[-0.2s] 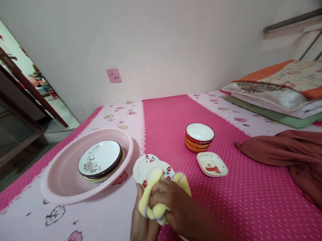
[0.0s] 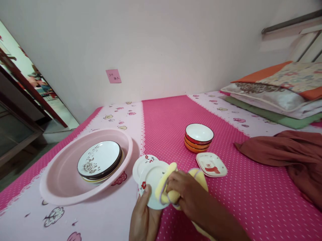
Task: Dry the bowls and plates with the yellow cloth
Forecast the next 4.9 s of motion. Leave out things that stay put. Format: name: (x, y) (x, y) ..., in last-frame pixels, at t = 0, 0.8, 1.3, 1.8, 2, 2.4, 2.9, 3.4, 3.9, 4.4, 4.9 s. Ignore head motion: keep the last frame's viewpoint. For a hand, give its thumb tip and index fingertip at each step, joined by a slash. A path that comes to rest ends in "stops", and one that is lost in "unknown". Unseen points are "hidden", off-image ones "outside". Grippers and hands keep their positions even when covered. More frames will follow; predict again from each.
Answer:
yellow cloth: (179, 186) (183, 207) (171, 202) (184, 212) (181, 208) (175, 206) (184, 213) (176, 206) (186, 211) (165, 205) (172, 209)
small white plate with red flowers: (157, 185) (169, 203) (153, 189) (164, 204) (163, 203) (156, 196) (166, 207) (160, 198) (166, 204) (149, 190) (152, 195)
left hand: (149, 184)/(150, 170) (166, 191)/(168, 182) (147, 182)/(148, 175) (164, 188)/(166, 182) (161, 186)/(162, 180) (149, 181)/(146, 174) (165, 188)/(166, 184) (150, 181)/(150, 176) (161, 183)/(162, 178) (138, 182)/(140, 180) (143, 179)/(145, 177)
right hand: (177, 192)/(172, 199) (168, 187)/(163, 172) (164, 176)/(162, 171) (173, 188)/(169, 186) (169, 186)/(166, 182) (164, 178)/(163, 173) (170, 189)/(167, 185) (166, 179)/(164, 174) (169, 183)/(169, 180) (160, 179)/(157, 177) (163, 184)/(159, 178)

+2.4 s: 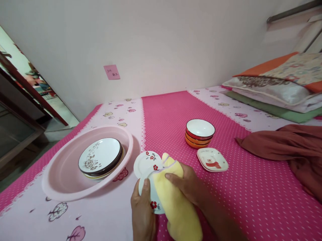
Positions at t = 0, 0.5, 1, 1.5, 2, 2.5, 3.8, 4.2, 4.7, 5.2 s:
yellow cloth: (176, 201) (185, 207) (177, 201) (187, 205) (166, 200) (173, 203) (192, 173) (183, 172) (176, 173) (191, 196)
small white plate with red flowers: (157, 191) (167, 201) (161, 193) (167, 199) (150, 185) (153, 191) (150, 171) (160, 174) (162, 178) (162, 175)
left hand: (150, 177)/(147, 170) (165, 183)/(167, 179) (151, 177)/(151, 172) (162, 179)/(163, 174) (139, 178)/(141, 176) (144, 175)/(145, 173) (139, 179)/(133, 165) (153, 180)/(146, 161) (166, 187)/(161, 170) (155, 182)/(149, 163)
right hand: (165, 174)/(163, 168) (171, 184)/(168, 180) (166, 175)/(165, 169) (170, 178)/(170, 175) (160, 175)/(157, 173) (164, 179)/(159, 174) (189, 157)/(189, 147) (178, 164)/(180, 144) (169, 183)/(156, 180) (183, 162)/(181, 162)

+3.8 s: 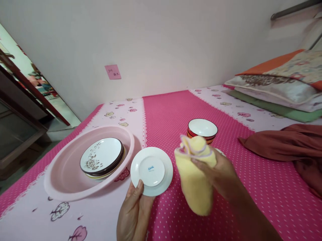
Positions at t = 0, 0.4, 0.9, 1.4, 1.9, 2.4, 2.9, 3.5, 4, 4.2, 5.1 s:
yellow cloth: (195, 174) (186, 173) (179, 173) (195, 197) (176, 181) (193, 187) (184, 179) (187, 192) (178, 183) (181, 186) (196, 197)
small white plate with red flowers: (151, 171) (162, 174) (164, 178) (164, 176) (168, 176) (159, 176) (167, 182) (164, 178) (163, 175) (153, 174) (170, 180)
left hand: (141, 179)/(135, 165) (155, 180)/(147, 161) (169, 188)/(163, 170) (157, 182)/(151, 163) (153, 181)/(155, 169) (144, 178)/(151, 164) (154, 180)/(154, 165) (152, 179)/(151, 164) (146, 180)/(155, 171) (141, 178)/(152, 168) (154, 175)/(155, 163)
right hand: (192, 158)/(192, 147) (181, 165)/(183, 144) (172, 184)/(159, 180) (185, 162)/(184, 162) (165, 188)/(154, 181) (171, 194)/(166, 203) (182, 175)/(172, 165) (181, 169)/(175, 163) (156, 190)/(148, 183) (146, 205)/(149, 205) (184, 179)/(180, 178)

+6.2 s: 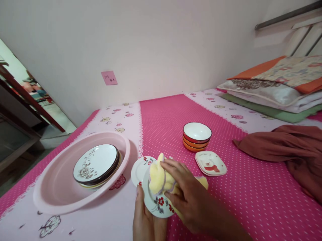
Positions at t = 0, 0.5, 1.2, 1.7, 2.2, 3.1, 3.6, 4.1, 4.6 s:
yellow cloth: (166, 182) (175, 194) (190, 198) (182, 195) (202, 210) (202, 204) (197, 194) (203, 222) (206, 220)
small white plate with red flowers: (160, 191) (158, 186) (160, 189) (153, 189) (151, 188) (152, 189) (153, 188) (154, 190) (161, 187)
left hand: (138, 186)/(150, 171) (141, 185)/(154, 176) (138, 185)/(149, 170) (137, 187)/(148, 174) (127, 186)/(137, 171) (129, 184)/(141, 172) (131, 184)/(142, 172) (138, 183)/(143, 174) (155, 183)/(148, 172)
right hand: (170, 188)/(161, 162) (169, 217)/(152, 218) (183, 169)/(179, 159) (170, 224)/(150, 226) (189, 176)/(184, 177) (190, 185)/(184, 175) (187, 172)/(188, 173) (175, 200)/(168, 188) (180, 192)/(172, 185)

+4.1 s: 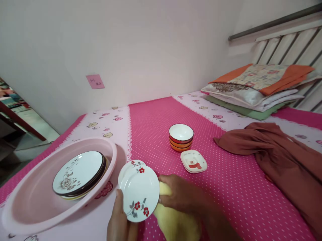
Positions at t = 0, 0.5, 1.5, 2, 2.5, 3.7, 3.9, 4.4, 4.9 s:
small white plate with red flowers: (140, 194) (146, 190) (140, 187) (144, 187) (151, 186) (192, 164) (192, 163) (194, 167) (192, 168)
square dishes with bear picture: (194, 161) (194, 161) (188, 163) (165, 155) (160, 152) stops
left hand: (124, 189)/(130, 179) (139, 187)/(134, 177) (133, 188)/(128, 175) (136, 186)/(131, 175) (141, 184)/(138, 172) (115, 191)/(118, 185) (114, 192)/(117, 187) (113, 192)/(116, 188) (118, 188)/(116, 189)
right hand: (158, 201)/(152, 191) (164, 193)/(157, 188) (195, 167)/(197, 166) (168, 155)/(169, 156) (169, 160)/(170, 167) (204, 160)/(202, 163) (205, 161)/(201, 159) (204, 160)/(197, 158) (175, 173)/(172, 167)

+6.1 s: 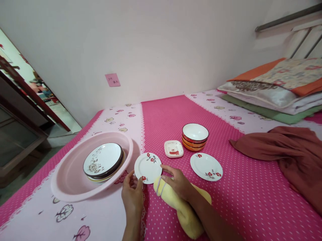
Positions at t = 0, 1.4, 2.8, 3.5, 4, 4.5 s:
yellow cloth: (181, 206) (187, 183) (168, 171) (169, 189) (160, 192) (168, 196)
small white plate with red flowers: (148, 168) (147, 177) (165, 197) (159, 198) (147, 187) (153, 201)
left hand: (143, 175)/(136, 171) (136, 177)/(139, 167) (160, 182)/(161, 173) (154, 180)/(153, 173) (137, 181)/(135, 175) (149, 181)/(148, 177)
right hand: (162, 176)/(159, 165) (184, 159)/(189, 162) (166, 186)/(150, 168) (161, 181)/(156, 169) (157, 174)/(156, 168) (158, 183)/(154, 178)

